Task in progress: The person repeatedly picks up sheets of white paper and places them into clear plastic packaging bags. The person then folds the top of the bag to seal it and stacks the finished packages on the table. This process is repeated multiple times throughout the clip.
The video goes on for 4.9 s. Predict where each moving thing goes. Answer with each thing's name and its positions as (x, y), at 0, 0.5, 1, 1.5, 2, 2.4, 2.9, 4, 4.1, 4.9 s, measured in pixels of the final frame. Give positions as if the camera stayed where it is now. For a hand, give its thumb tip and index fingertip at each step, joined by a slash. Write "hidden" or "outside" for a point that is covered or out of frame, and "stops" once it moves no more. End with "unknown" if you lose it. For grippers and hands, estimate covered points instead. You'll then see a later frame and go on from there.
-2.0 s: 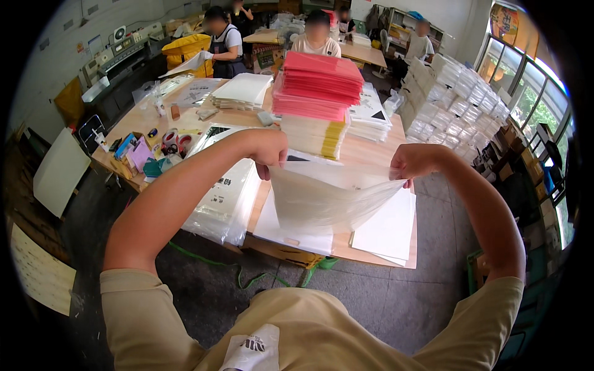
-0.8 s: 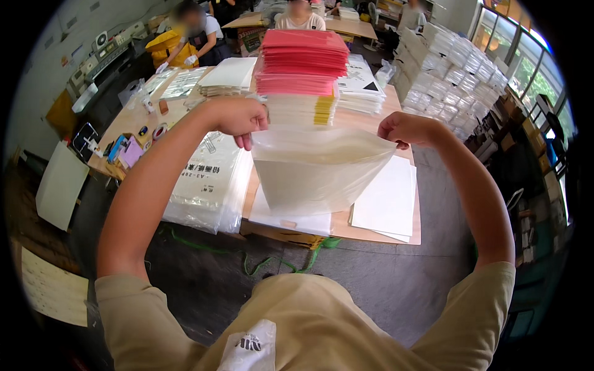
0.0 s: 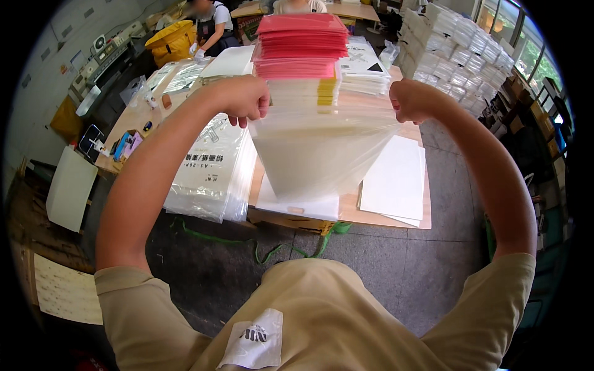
clear printed bag filled with white paper: (317, 158) (315, 151) (320, 153) (318, 131) (208, 48) (204, 153) stops
clear plastic bag with pencil print: hidden hidden hidden (295, 163) (295, 163) (295, 163) (295, 163) (310, 160) (310, 159) (321, 157)
left hand: (253, 117)/(255, 117) (248, 112)/(249, 113) (252, 103)/(249, 105) (246, 75)/(251, 78) (90, 46)/(96, 40) (161, 199)/(163, 198) (173, 183)/(166, 174) (309, 217)/(308, 202) (310, 213)/(308, 195) (348, 191)/(340, 190)
right hand: (406, 116)/(405, 112) (407, 110)/(409, 111) (406, 121)/(409, 123) (392, 65)/(393, 65) outside (228, 211)/(230, 208) (226, 192)/(245, 174) (331, 205)/(331, 203) (331, 200)/(332, 198) (345, 185)/(341, 187)

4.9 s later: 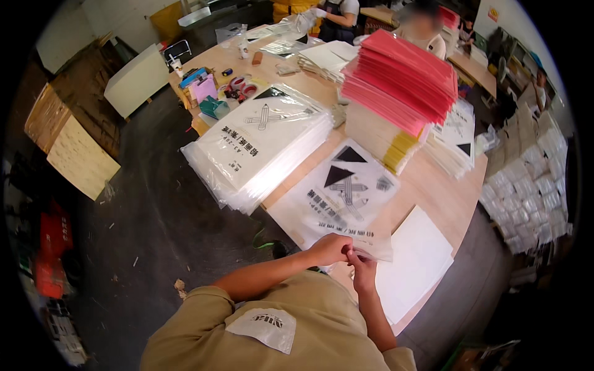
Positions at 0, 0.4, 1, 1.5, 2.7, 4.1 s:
clear plastic bag with pencil print: (351, 209) (353, 225) (354, 230) (350, 230) (365, 116) (353, 232)
left hand: (350, 258)/(344, 252) (338, 232)/(333, 231) (337, 226)/(338, 218) (339, 237)/(337, 232) (267, 79)/(270, 71) (318, 260)/(332, 255)
right hand: (350, 251)/(347, 250) (366, 251)/(362, 255) (378, 242)/(377, 238) (343, 235)/(342, 238) (431, 176)/(450, 143) (349, 282)/(355, 270)

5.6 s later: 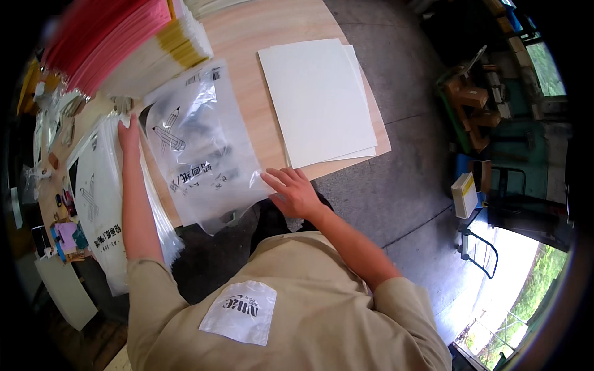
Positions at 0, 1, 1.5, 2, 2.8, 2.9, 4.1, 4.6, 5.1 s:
clear plastic bag with pencil print: (200, 153) (192, 154) (192, 154) (192, 154) (192, 154) (192, 154) (192, 154) (191, 152) (210, 159)
bundle of white paper sheets: (316, 102) (351, 123) (342, 143) (350, 141) (415, 80) (423, 79) (372, 108) (319, 198) (291, 224)
left hand: (129, 122)/(122, 126) (279, 164)/(294, 158) (311, 180)/(304, 162) (314, 167)/(298, 147) (398, 177)/(378, 150) (402, 180)/(386, 150) (358, 195)/(317, 164) (208, 203)/(204, 198) (259, 188)/(254, 189)
right hand: (278, 194)/(269, 179) (330, 175)/(324, 168) (383, 136)/(380, 139) (374, 128)/(364, 125) (396, 169)/(390, 123) (400, 172)/(394, 122) (399, 165)/(398, 150) (369, 223)/(370, 211) (336, 240)/(336, 228)

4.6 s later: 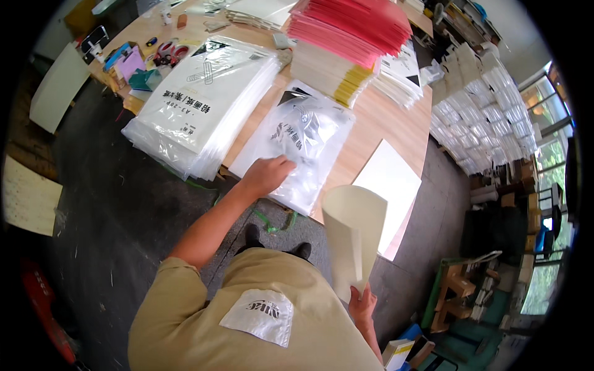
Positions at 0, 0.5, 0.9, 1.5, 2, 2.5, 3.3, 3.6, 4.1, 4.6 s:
clear plastic bag with pencil print: (297, 139) (306, 156) (325, 182) (316, 176) (304, 191) (305, 189) (299, 186) (313, 158) (317, 150) (214, 43)
bundle of white paper sheets: (353, 237) (319, 238) (330, 196) (316, 178) (303, 194) (303, 192) (299, 187) (313, 159) (315, 156) (215, 40)
left hand: (289, 173)/(290, 167) (336, 195)/(331, 194) (340, 252)/(344, 250) (323, 246)/(334, 239) (278, 220)/(278, 215) (263, 205)/(266, 199) (247, 197)/(253, 190) (245, 152)/(254, 140) (243, 101)/(245, 100) (133, 87)/(137, 72)
right hand: (353, 288)/(363, 279) (317, 284)/(328, 275) (316, 244)/(322, 240) (318, 196)/(333, 188) (320, 210)/(340, 196) (282, 245)/(288, 227) (346, 229)/(339, 228) (387, 198)/(380, 202) (417, 156)/(413, 159) (230, 119)/(233, 105)

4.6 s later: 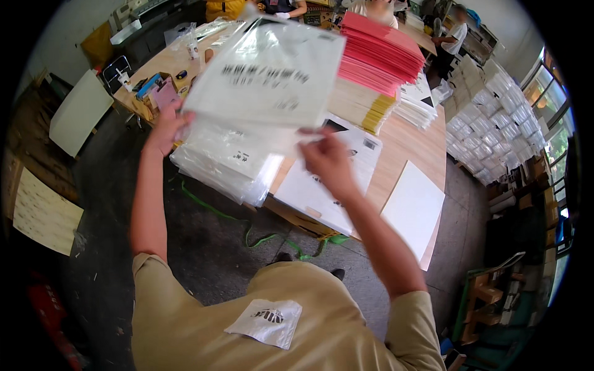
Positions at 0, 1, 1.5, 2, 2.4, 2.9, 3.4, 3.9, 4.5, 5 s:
clear plastic bag with pencil print: (265, 79) (239, 132) (236, 133) (237, 132) (239, 133) (244, 125) stops
bundle of white paper sheets: (265, 76) (239, 132) (236, 133) (237, 132) (239, 133) (244, 125) stops
clear plastic bag with pencil print: (329, 185) (329, 185) (329, 185) (329, 185) (329, 185) (329, 185) (389, 138) (414, 136) (390, 132) (389, 141)
left hand: (194, 113)/(194, 100) (172, 150)/(169, 148) (230, 198)/(226, 193) (245, 195)/(240, 188) (244, 197)/(236, 196) (294, 240)/(295, 236) (317, 228)/(318, 216) (340, 199)/(338, 196) (343, 202)/(337, 202) (339, 216)/(336, 209)
right hand: (301, 146)/(300, 134) (276, 198)/(275, 198) (265, 182)/(256, 170) (266, 180)/(257, 170) (267, 182)/(253, 171) (330, 208)/(331, 195) (350, 212)/(351, 210) (388, 189)/(389, 184) (364, 221)/(362, 222) (376, 226)/(376, 226)

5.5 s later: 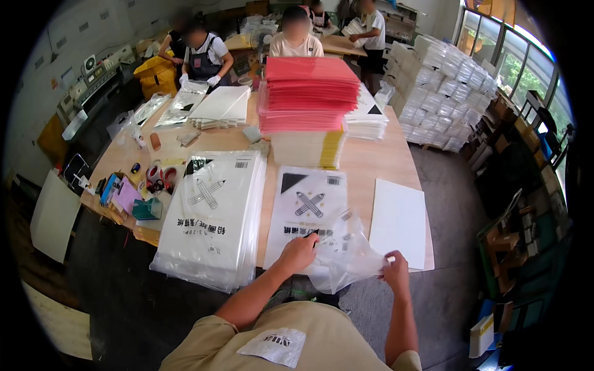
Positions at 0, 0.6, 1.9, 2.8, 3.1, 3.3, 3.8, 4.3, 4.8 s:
clear plastic bag with pencil print: (345, 252) (358, 187) (333, 214) (331, 219) (336, 220) (336, 217) (321, 219) (324, 224) (324, 224)
left hand: (315, 247)/(314, 242) (326, 153)/(325, 156) (298, 206)/(305, 195) (322, 236)/(333, 227) (338, 235)/(346, 224) (330, 230)/(337, 220) (315, 247)/(317, 236) (389, 260)/(381, 246) (391, 257)/(374, 244)
right hand: (384, 263)/(386, 258) (404, 173)/(399, 178) (373, 236)/(370, 222) (331, 265)/(347, 244) (367, 249)/(368, 239) (373, 238)/(373, 227) (357, 249)/(357, 233) (417, 250)/(427, 243) (418, 245)/(417, 246)

